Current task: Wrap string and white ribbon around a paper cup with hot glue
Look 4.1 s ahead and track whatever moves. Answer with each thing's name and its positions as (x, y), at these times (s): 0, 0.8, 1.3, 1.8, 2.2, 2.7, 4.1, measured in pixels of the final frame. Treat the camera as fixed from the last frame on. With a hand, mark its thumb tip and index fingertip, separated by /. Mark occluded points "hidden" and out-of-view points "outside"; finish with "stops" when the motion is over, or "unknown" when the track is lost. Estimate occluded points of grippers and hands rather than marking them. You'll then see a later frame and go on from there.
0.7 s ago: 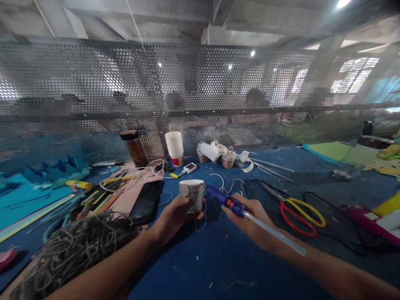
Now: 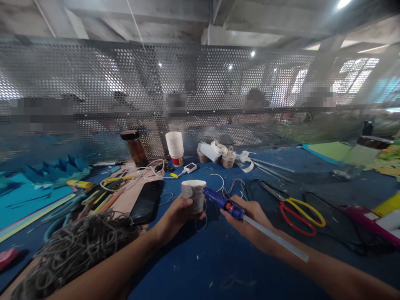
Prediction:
blue hot glue gun: (224, 203) (225, 203) (225, 202) (226, 201) (226, 201) (229, 184) (226, 204)
left hand: (193, 199)/(203, 193) (190, 199)/(202, 193) (189, 198)/(202, 194) (187, 198)/(201, 193) (186, 199)/(201, 193) (188, 197)/(200, 193) (196, 197)/(196, 181)
right hand: (225, 214)/(232, 216) (226, 213)/(232, 216) (227, 211)/(232, 213) (227, 211)/(233, 213) (226, 210)/(233, 213) (231, 196)/(231, 184) (199, 198)/(202, 194)

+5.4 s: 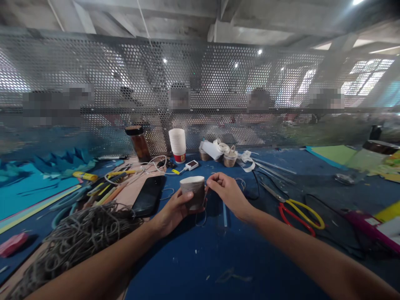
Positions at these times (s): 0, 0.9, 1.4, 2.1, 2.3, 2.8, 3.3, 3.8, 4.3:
blue hot glue gun: (225, 200) (225, 200) (225, 200) (225, 200) (225, 200) (225, 200) (225, 200) (225, 200) (224, 190)
left hand: (194, 193)/(201, 186) (194, 194)/(202, 185) (194, 194)/(203, 186) (193, 194)/(201, 186) (193, 195)/(201, 186) (193, 194)/(202, 186) (192, 194)/(203, 187) (190, 187)/(200, 183) (188, 186)/(199, 185)
right hand: (207, 180)/(208, 183) (208, 180)/(208, 183) (208, 180)/(208, 182) (208, 180)/(209, 182) (207, 180)/(209, 183) (207, 179)/(209, 182) (208, 177)/(209, 182) (206, 184)/(205, 183) (219, 189)/(216, 188)

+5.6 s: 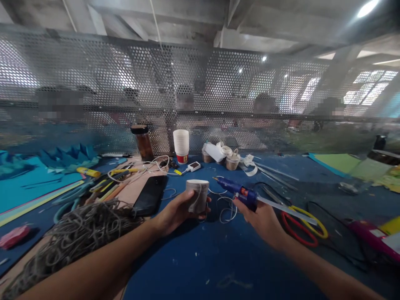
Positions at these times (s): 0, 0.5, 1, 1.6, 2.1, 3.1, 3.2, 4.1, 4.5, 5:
blue hot glue gun: (238, 192) (236, 206) (234, 208) (233, 208) (233, 208) (234, 206) stops
length of grey string: (225, 204) (223, 212) stops
right hand: (235, 199)/(238, 205) (231, 215)/(231, 211) (231, 217)/(231, 212) (232, 217)/(231, 213) (233, 217)/(232, 213) (234, 214)/(234, 213) stops

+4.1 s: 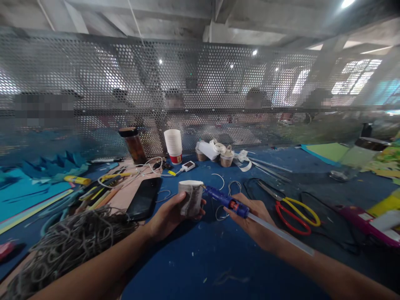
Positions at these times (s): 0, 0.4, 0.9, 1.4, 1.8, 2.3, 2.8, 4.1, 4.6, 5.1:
blue hot glue gun: (227, 203) (228, 202) (228, 201) (228, 201) (227, 204) (226, 207) (229, 184) (240, 192) stops
length of grey string: (217, 211) (217, 211) (218, 211) (218, 211) (217, 212) (217, 214) (221, 201) (206, 195) (206, 196) (207, 192)
left hand: (185, 193)/(202, 194) (184, 192)/(201, 194) (183, 192)/(202, 193) (183, 192)/(201, 193) (186, 194)/(202, 195) (189, 195)/(204, 197) (186, 192)/(200, 192) (191, 198)/(200, 188) (194, 199)/(204, 191) (196, 201)/(203, 191)
right hand: (228, 208)/(232, 210) (229, 209)/(231, 209) (229, 209)/(230, 209) (229, 208)/(229, 208) (228, 211)/(229, 212) (227, 215)/(226, 212) (237, 194)/(233, 181) (208, 196)/(208, 195) (204, 192)/(206, 193) (207, 187)/(209, 191)

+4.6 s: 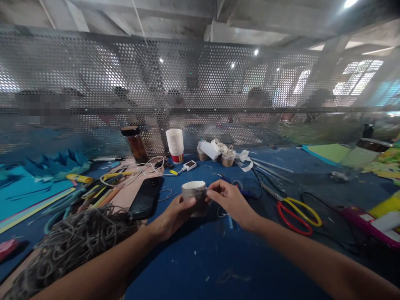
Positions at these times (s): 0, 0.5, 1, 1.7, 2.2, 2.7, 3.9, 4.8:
length of grey string: (208, 195) (210, 191) (210, 191) (210, 191) (211, 191) (211, 191) (204, 198) (218, 198)
left hand: (196, 199)/(206, 191) (198, 200)/(206, 191) (198, 200)/(206, 191) (198, 202)/(207, 192) (198, 203)/(208, 194) (197, 204)/(207, 195) (196, 195)/(206, 191) (190, 191)/(203, 191)
right hand: (207, 192)/(208, 192) (210, 186)/(212, 191) (210, 185)/(213, 190) (210, 186)/(213, 191) (210, 187)/(212, 192) (209, 188)/(211, 192) (204, 202)/(204, 200) (239, 195)/(234, 189)

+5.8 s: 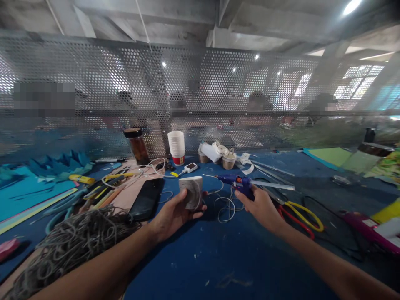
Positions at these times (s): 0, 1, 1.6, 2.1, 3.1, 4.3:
blue hot glue gun: (238, 184) (236, 189) (231, 199) (216, 214) (228, 206) (227, 208)
length of grey string: (221, 200) (221, 200) (214, 198) (220, 198) (221, 214) (220, 216)
left hand: (188, 189)/(201, 189) (190, 191)/(203, 192) (198, 202)/(203, 197) (202, 209)/(203, 195) (203, 208)/(203, 202) (204, 210)/(201, 200)
right hand: (235, 191)/(236, 192) (233, 198)/(235, 204) (228, 207)/(226, 202) (215, 228)/(207, 205) (225, 214)/(222, 206) (225, 215)/(226, 211)

